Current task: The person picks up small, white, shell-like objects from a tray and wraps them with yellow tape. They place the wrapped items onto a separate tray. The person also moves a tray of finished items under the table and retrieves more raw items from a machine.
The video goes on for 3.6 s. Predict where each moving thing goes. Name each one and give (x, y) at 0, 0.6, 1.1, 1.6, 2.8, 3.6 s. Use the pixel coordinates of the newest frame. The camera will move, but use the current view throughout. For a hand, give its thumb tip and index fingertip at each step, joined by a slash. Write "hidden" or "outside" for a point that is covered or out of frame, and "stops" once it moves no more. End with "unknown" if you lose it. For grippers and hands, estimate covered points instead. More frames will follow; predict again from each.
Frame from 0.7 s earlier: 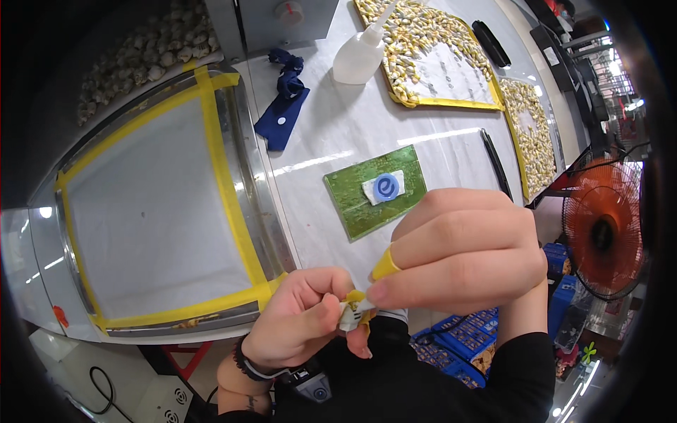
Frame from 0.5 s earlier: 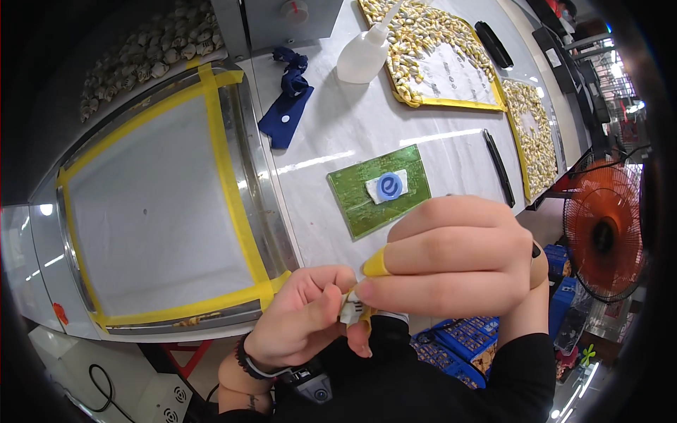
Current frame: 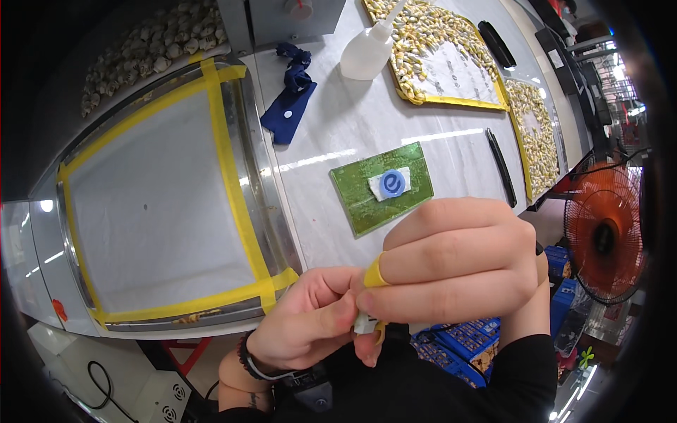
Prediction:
cluster of small white and yellow shells: (365, 321) (344, 315) (328, 324) (327, 331) (313, 330) (339, 307)
left hand: (335, 295)/(379, 306) (329, 315)/(354, 295) (317, 328)/(337, 310) (303, 341)/(338, 311) (300, 348)/(319, 300) (317, 320)/(328, 294)
right hand: (375, 289)/(375, 289) (506, 189)/(510, 155) (533, 130)/(531, 125) (500, 151)/(499, 147) (417, 217)/(418, 212) (378, 302)/(383, 307)

